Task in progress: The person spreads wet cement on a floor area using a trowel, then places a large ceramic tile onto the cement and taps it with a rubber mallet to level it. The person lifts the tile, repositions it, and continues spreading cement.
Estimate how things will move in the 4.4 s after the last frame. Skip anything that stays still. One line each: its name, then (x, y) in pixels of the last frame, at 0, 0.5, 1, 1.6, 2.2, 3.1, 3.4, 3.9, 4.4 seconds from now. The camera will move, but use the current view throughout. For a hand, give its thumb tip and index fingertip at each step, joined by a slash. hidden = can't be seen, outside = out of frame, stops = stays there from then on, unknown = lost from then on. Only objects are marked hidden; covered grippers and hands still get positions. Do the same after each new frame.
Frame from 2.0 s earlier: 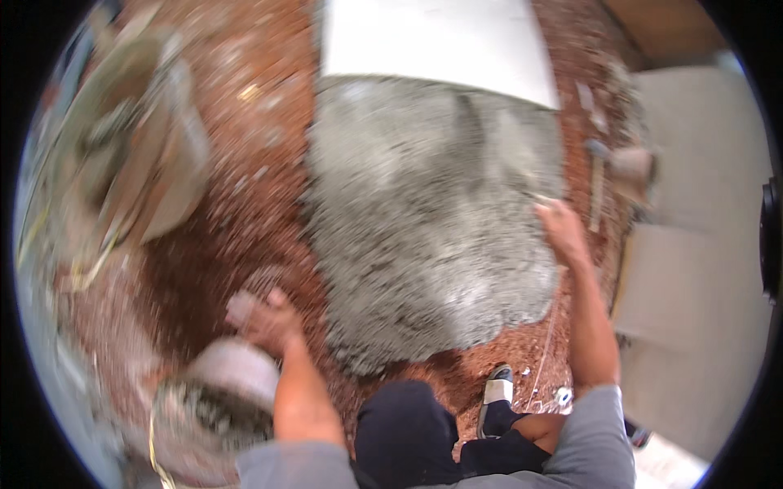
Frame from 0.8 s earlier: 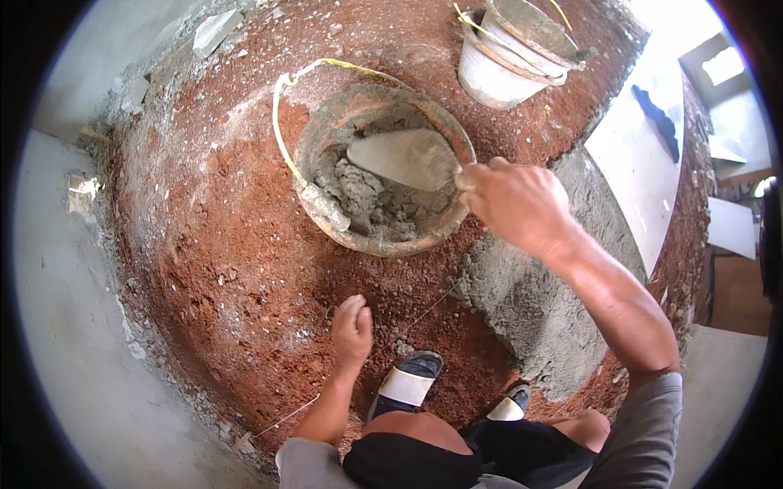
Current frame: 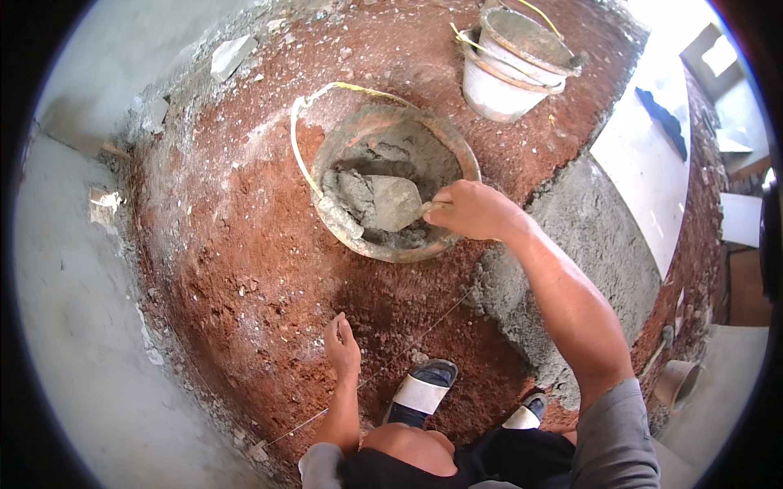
metal trowel with wooden handle: (400, 204) (547, 274) (661, 289) (626, 252) (647, 281) (654, 315) (645, 293) (605, 215) (620, 205)
left hand: (343, 320)/(341, 315) (410, 299)/(407, 289) (452, 192)/(433, 176) (452, 198)/(431, 180) (449, 199)/(429, 180) unknown
right hand: (436, 214)/(444, 213) (576, 311)/(569, 298) (653, 314)/(658, 310) (623, 259)/(616, 260) (644, 299)/(645, 295) (652, 328)/(654, 326) (643, 302)/(636, 306) (608, 225)/(599, 232) (622, 231)/(625, 237)

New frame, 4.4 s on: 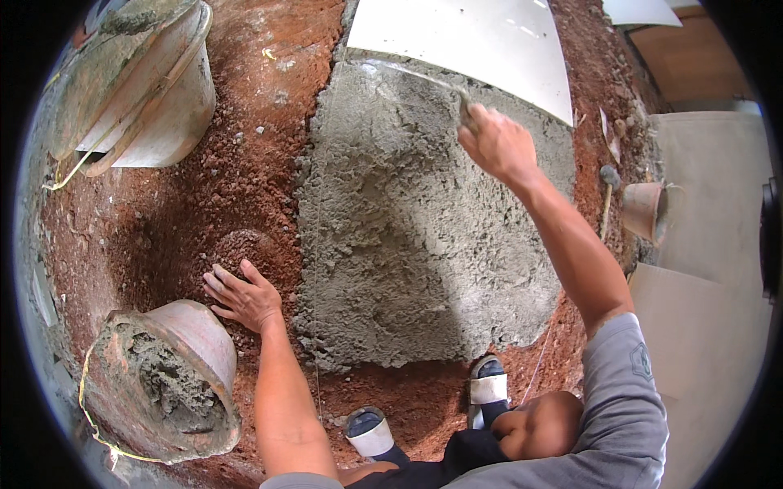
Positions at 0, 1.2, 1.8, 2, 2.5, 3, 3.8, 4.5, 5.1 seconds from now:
metal trowel with wooden handle: (438, 88) (629, 243) (424, 127) (407, 96) (395, 192) (386, 255) (385, 299) (420, 308) (174, 391)
left hand: (243, 263)/(212, 266) (248, 266)/(216, 258) (306, 454)/(289, 445) (324, 485)/(311, 482) (331, 488)/(316, 486) (333, 484)/(316, 483) (326, 481)/(315, 480) (299, 465)/(293, 462) (274, 445)/(273, 436)
right hand: (465, 127)/(476, 129) (602, 284)/(597, 274) (466, 145)/(464, 151) (432, 103)/(436, 109) (438, 191)/(437, 181) (431, 264)/(429, 260) (431, 304)/(427, 288) (474, 329)/(471, 306) (192, 390)/(185, 368)

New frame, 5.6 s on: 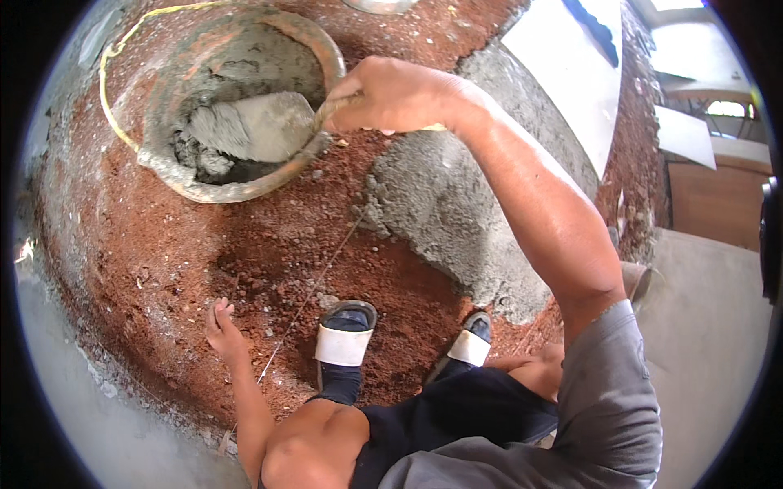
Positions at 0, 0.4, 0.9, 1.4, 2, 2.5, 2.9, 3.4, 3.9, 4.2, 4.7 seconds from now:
metal trowel with wooden handle: (281, 125) (458, 128) (437, 216) (442, 205) (469, 197) (470, 119) (272, 97) (345, 95) (585, 270) (569, 335) (539, 332)
left hand: (217, 306)/(220, 298) (222, 300)/(223, 292) (230, 293)/(228, 287) (226, 301)/(226, 295) (226, 299)/(225, 293) (235, 290)/(234, 285) (226, 308)/(225, 302) (214, 291)/(215, 285) (215, 261)/(212, 253) (235, 242)/(227, 236) (261, 232)/(254, 225)
right hand: (331, 126)/(337, 115) (523, 194)/(516, 166) (472, 248)/(472, 230) (476, 223)/(471, 222) (492, 229)/(492, 221) (526, 166)/(524, 148) (325, 88)/(329, 100) (405, 109)/(401, 95) (601, 308)/(597, 295) (551, 369)/(554, 367) (545, 357)/(535, 360)

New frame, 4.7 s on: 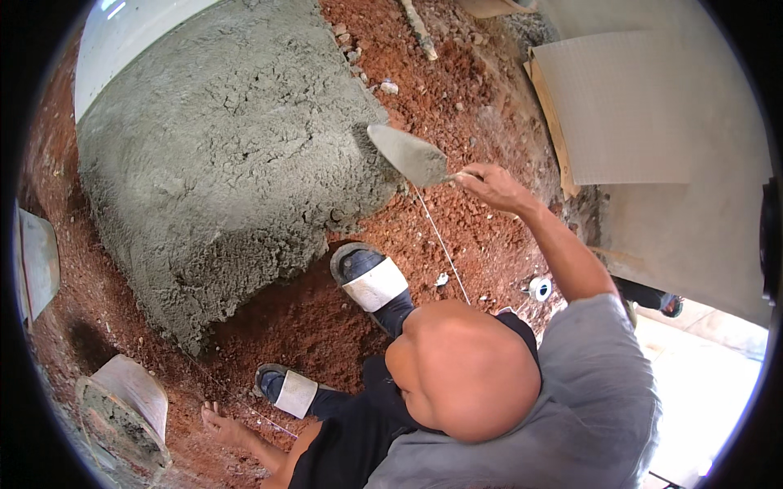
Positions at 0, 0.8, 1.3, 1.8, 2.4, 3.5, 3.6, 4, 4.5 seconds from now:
metal trowel with wooden handle: (426, 165) (330, 82) (365, 110) (322, 104) (273, 117) (92, 408) (95, 404) (104, 403) (119, 401)
left hand: (201, 412)/(201, 406) (224, 424)/(224, 423) (224, 414)/(226, 416) (211, 410)/(222, 410) (236, 432)/(235, 426) (236, 424)/(233, 423) stops
right hand: (461, 183)/(463, 187) (369, 82)/(383, 78) (397, 107)/(408, 124) (349, 101)/(367, 120) (298, 131)/(316, 132) (93, 392)/(86, 380) (113, 385)/(106, 377) (140, 416)/(132, 407) (135, 388)/(135, 364)

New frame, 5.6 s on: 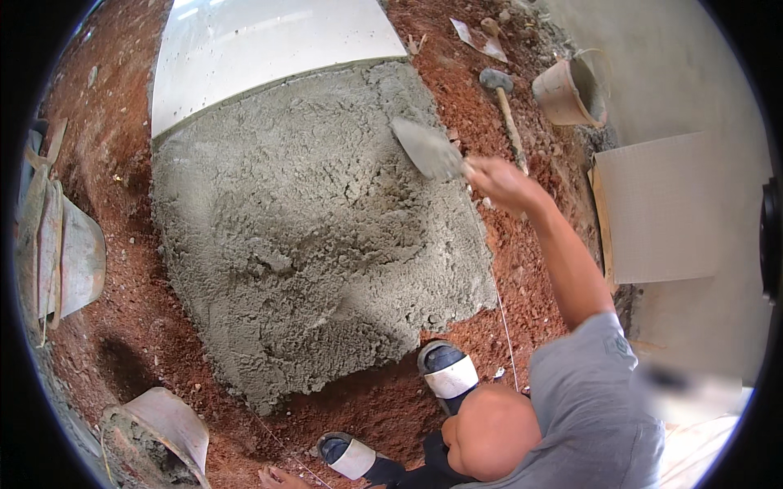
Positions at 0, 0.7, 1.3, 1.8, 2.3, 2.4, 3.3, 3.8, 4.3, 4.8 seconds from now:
metal trowel with wooden handle: (443, 159) (304, 171) (262, 305) (301, 363) hidden outside (177, 470) stops
left hand: (269, 467)/(261, 470) (255, 467)/(249, 465) (259, 477)/(243, 475) (264, 481)/(252, 478) (261, 465)/(264, 457) (259, 466)/(268, 463) outside unknown
right hand: (466, 169)/(469, 184) (327, 183)/(331, 194) (287, 322)/(290, 292) (340, 374)/(335, 353) outside outside (337, 427)/(349, 413) unknown

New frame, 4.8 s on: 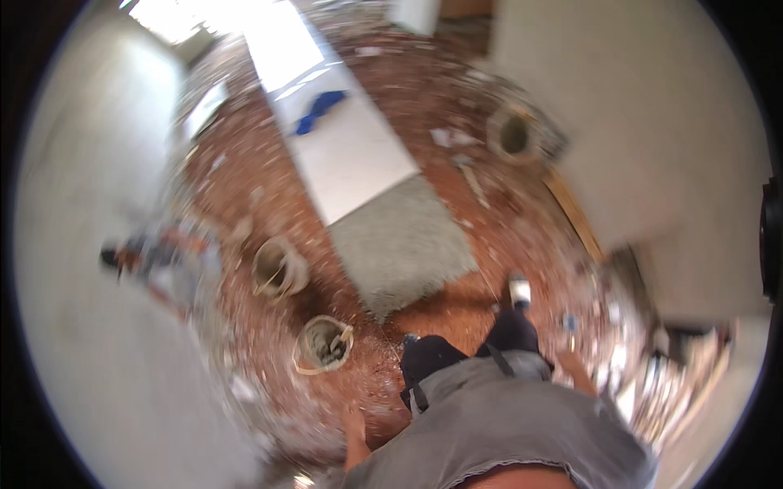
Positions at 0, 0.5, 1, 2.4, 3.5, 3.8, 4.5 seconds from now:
left hand: (352, 401)/(353, 403) (487, 408)/(484, 415) (453, 401)/(449, 405) (475, 360)/(469, 364) (528, 337)/(526, 343) (522, 341)/(518, 347) (519, 329)/(511, 335)
right hand: (551, 353)/(551, 353) (617, 248)/(617, 255) (606, 292)/(608, 296) (642, 287)/(641, 292) (615, 346)/(615, 352) (612, 350)/(612, 356) (658, 185)/(669, 176)

